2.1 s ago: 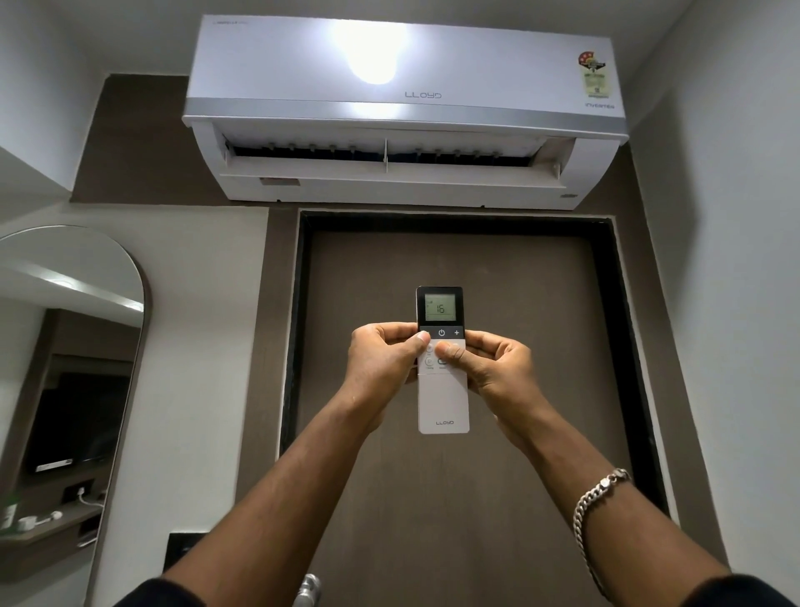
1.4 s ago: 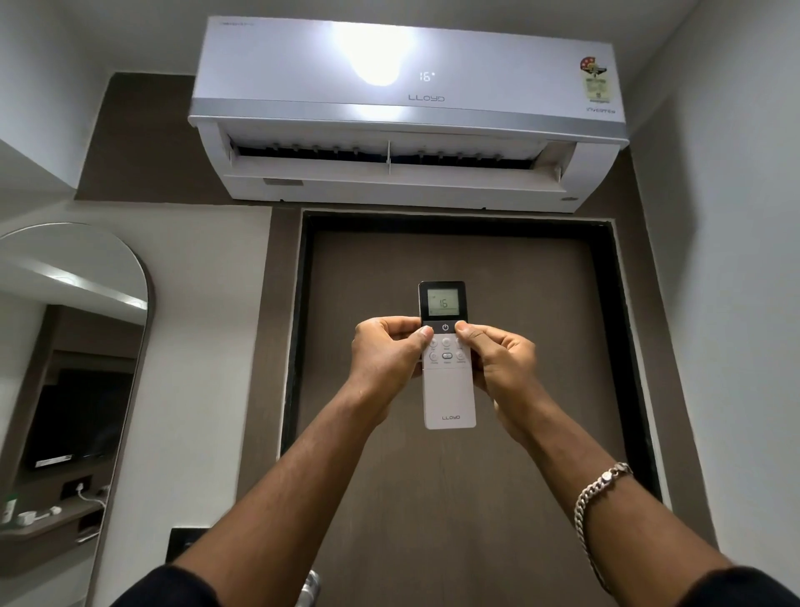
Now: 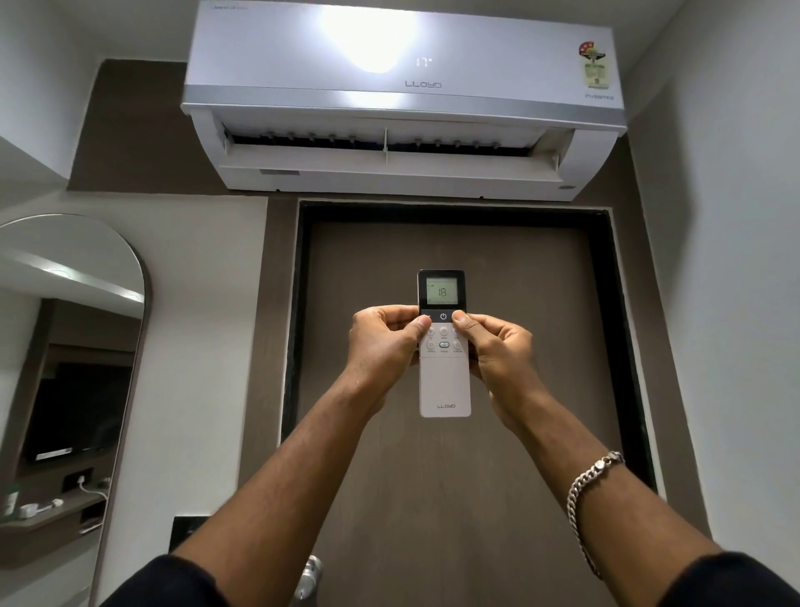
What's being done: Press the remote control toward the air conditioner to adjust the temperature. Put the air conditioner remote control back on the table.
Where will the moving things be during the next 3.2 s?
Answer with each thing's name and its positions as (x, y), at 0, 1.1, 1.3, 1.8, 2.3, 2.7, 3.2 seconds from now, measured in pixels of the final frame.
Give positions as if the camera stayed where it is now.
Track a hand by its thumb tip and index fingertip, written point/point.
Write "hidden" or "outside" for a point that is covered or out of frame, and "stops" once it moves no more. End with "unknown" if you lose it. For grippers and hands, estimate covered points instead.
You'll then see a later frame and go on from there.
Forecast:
white air conditioner remote control: (444, 343) (441, 348) (444, 349) (446, 359) (554, 585) outside hidden
left hand: (426, 317)/(423, 316) (425, 322)/(423, 317) (427, 324)/(423, 319) (432, 341)/(428, 335) (536, 559)/(540, 551) outside unknown
right hand: (457, 314)/(449, 324) (453, 322)/(446, 327) (456, 322)/(449, 326) (459, 339)/(451, 341) (567, 565)/(558, 573) outside unknown

